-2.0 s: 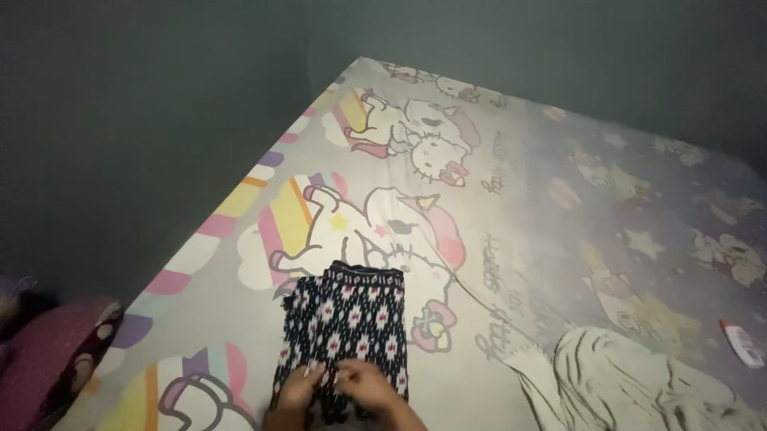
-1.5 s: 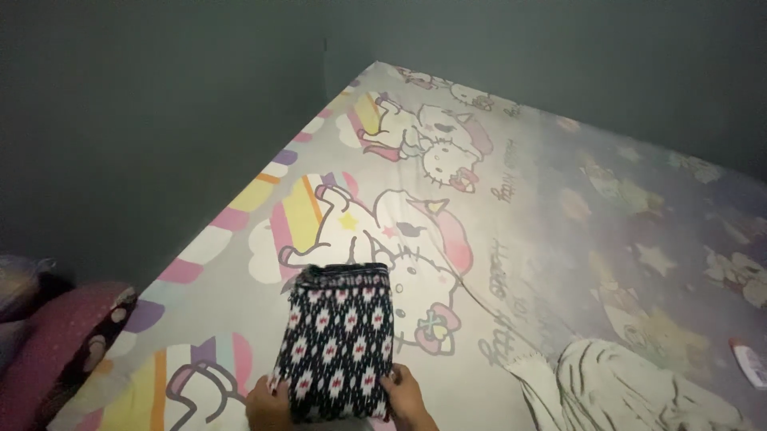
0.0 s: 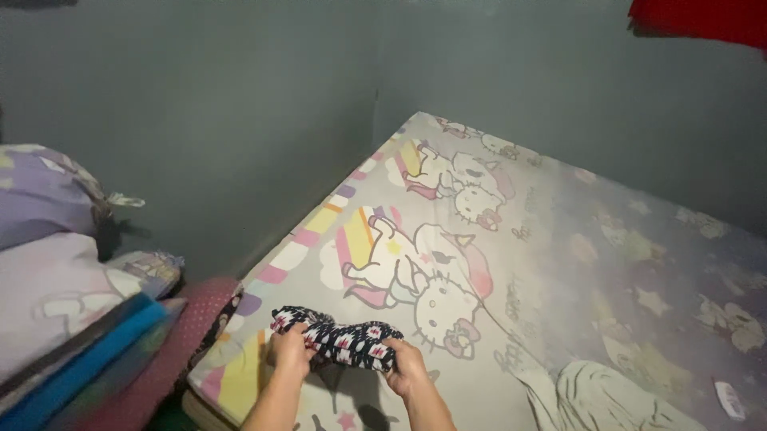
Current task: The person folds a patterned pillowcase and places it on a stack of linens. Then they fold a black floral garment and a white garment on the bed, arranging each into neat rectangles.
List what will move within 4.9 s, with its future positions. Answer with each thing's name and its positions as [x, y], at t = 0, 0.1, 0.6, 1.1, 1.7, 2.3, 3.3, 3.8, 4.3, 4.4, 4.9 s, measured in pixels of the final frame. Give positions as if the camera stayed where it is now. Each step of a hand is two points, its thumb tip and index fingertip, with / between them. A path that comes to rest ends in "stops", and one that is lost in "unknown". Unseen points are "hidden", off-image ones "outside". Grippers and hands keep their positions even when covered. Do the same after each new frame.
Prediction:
black floral patterned garment: [337, 341] [332, 343] [317, 315] [277, 321] [317, 289] stops
large white cloth: [605, 401] [605, 401] [605, 401] [605, 401] [605, 401] [605, 401] [605, 401] [605, 401] [605, 401] [605, 401] outside
left hand: [305, 326]/[293, 331] [299, 319]/[287, 321] [278, 280]/[274, 277] [215, 325]/[210, 336] [293, 299]/[298, 297] [363, 310]/[368, 310] [529, 384]/[530, 387] [567, 410]/[564, 407] [546, 413]/[538, 409] [544, 417]/[536, 423] outside/[585, 415]
right hand: [382, 341]/[384, 338] [375, 335]/[378, 335] [342, 302]/[350, 297] [297, 348]/[306, 337] [364, 323]/[371, 317] [429, 351]/[434, 344] outside outside outside outside [610, 430]/[611, 428]

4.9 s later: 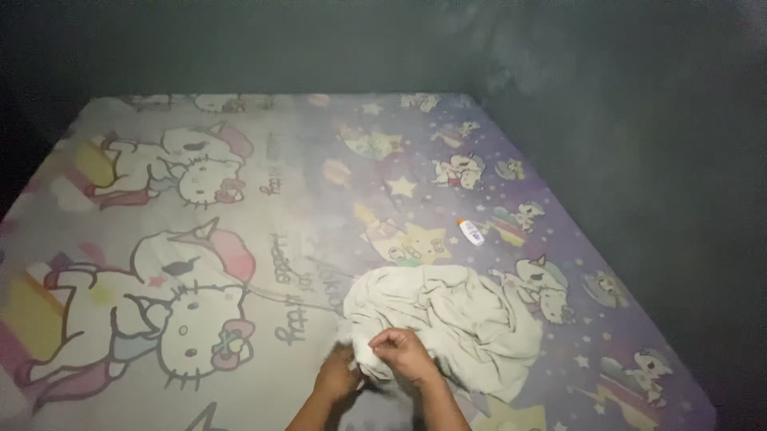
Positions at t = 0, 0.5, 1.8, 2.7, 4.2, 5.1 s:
large white cloth: [437, 326] [432, 350] [379, 419] outside [397, 411] outside
left hand: [367, 364]/[361, 344] [341, 329]/[344, 335] outside/[195, 413] [171, 429]/[177, 415] [202, 423]/[229, 401] outside
right hand: [373, 350]/[372, 348] [426, 311]/[417, 303] outside/[421, 422] outside/[451, 419] outside/[424, 412] outside

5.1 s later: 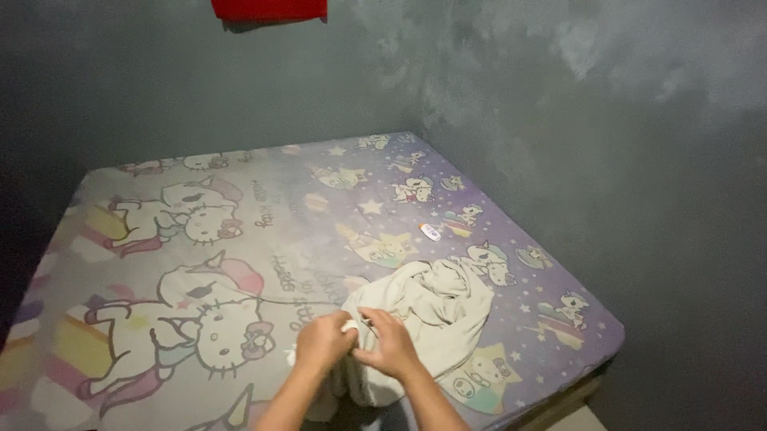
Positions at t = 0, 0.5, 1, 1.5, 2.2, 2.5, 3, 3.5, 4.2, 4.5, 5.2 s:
large white cloth: [407, 326] [398, 326] [385, 333] [374, 338] [395, 325] [382, 331] [361, 336] [389, 326] [370, 335] [367, 334] [370, 351]
left hand: [351, 332]/[346, 330] [340, 338]/[339, 339] [276, 316]/[283, 305] [286, 327]/[288, 318] [345, 339]/[333, 352] [318, 329]/[312, 345] [264, 311]/[257, 311] [353, 338]/[347, 343] [324, 315]/[318, 327] [265, 299]/[265, 317] [342, 331]/[338, 337]
right hand: [355, 352]/[358, 312] [350, 351]/[344, 332] [410, 351]/[406, 347] [413, 328]/[407, 317] [371, 325]/[373, 327] [409, 326]/[406, 326] [453, 328]/[441, 306] [365, 329]/[370, 326] [446, 328]/[444, 326] [468, 322]/[468, 326] [360, 324]/[361, 318]

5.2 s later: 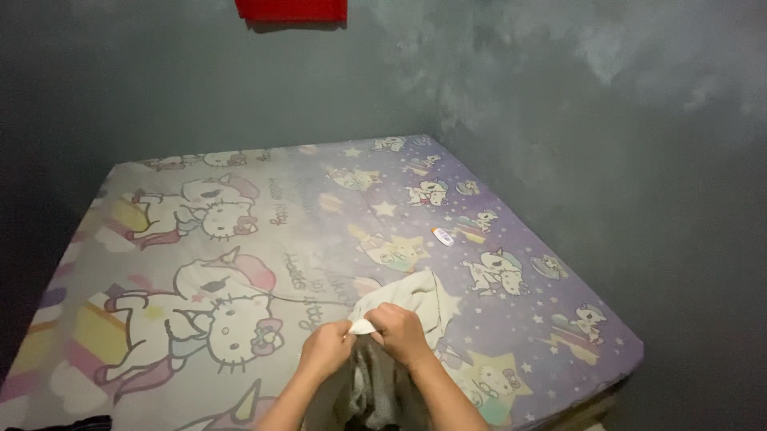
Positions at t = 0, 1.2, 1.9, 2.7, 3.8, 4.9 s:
large white cloth: [378, 357] [377, 363] [372, 365] [368, 370] [369, 371] [348, 373]
left hand: [350, 335]/[346, 340] [362, 331]/[360, 308] [321, 333]/[327, 314] [313, 332]/[319, 328] [330, 341]/[336, 334] [233, 308]/[222, 310]
right hand: [369, 329]/[369, 322] [364, 340]/[360, 336] [382, 334]/[371, 311] [355, 349]/[354, 346] [359, 324]/[357, 332] [363, 395]/[371, 389]

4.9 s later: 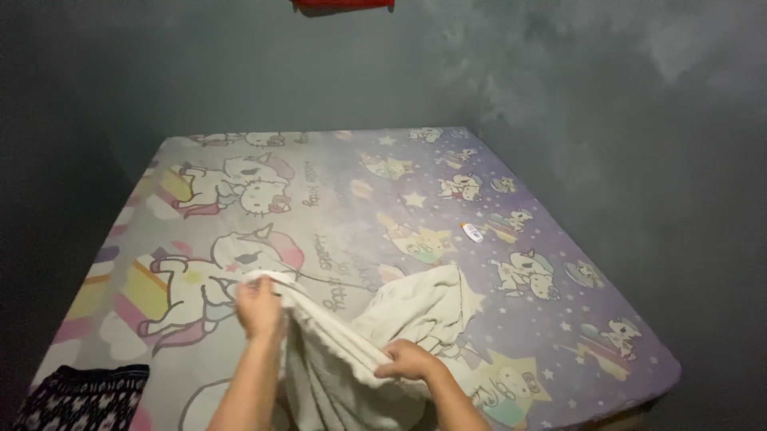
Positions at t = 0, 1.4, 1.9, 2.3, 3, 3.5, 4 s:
large white cloth: [366, 353] [363, 361] [350, 352] [374, 360] [391, 363] [391, 352] [391, 360]
left hand: [264, 278]/[253, 279] [308, 296]/[316, 297] [247, 294]/[251, 319] [353, 333]/[373, 308] [363, 316]/[360, 320] [305, 315]/[309, 307] [364, 321]/[354, 318]
right hand: [379, 376]/[387, 372] [381, 384]/[386, 378] [445, 283]/[438, 272] [370, 304]/[368, 310] [414, 324]/[415, 340] [470, 321]/[464, 326] [405, 308]/[399, 300]

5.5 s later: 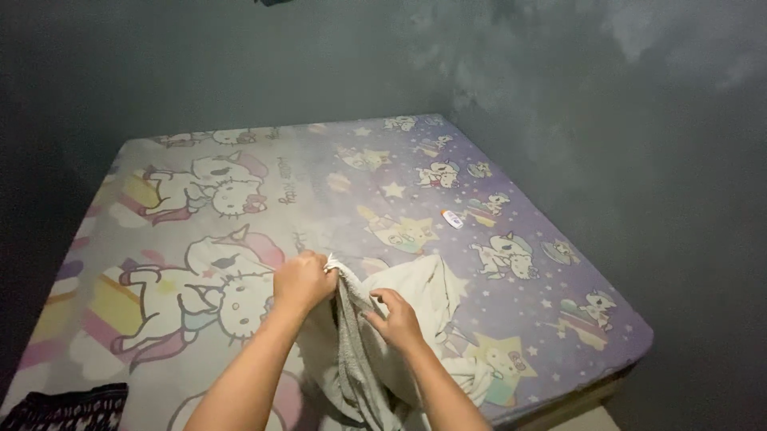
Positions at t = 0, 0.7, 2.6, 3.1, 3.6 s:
left hand: [332, 271]/[321, 275] [330, 266]/[319, 282] [377, 287]/[376, 287] [384, 271]/[384, 271] [363, 298]/[367, 297]

